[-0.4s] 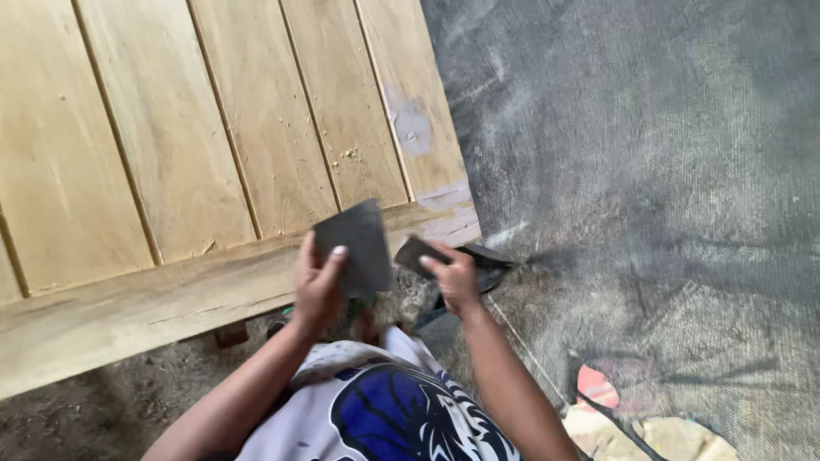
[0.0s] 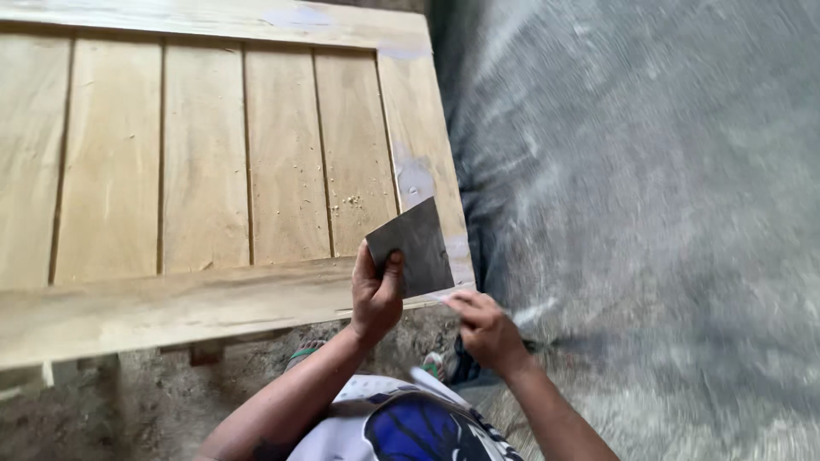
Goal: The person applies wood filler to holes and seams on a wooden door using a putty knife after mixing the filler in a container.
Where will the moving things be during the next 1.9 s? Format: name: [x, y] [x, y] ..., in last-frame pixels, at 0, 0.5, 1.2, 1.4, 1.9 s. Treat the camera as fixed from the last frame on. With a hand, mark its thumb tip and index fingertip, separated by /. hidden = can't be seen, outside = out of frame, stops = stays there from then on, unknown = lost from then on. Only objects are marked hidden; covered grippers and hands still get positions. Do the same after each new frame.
large dark metal scraper plate: [413, 250] [355, 301] [431, 213] [513, 130] [458, 13]
small dark putty scraper: [451, 298] [450, 268] [550, 182] [563, 113] [541, 59]
left hand: [397, 255]/[394, 237] [360, 325]/[339, 314] [425, 217]/[413, 209] [502, 132]/[490, 124] [450, 21]/[445, 14]
right hand: [469, 318]/[446, 298] [453, 281]/[440, 287] [553, 182]/[541, 176] [559, 122]/[555, 107] [548, 54]/[533, 51]

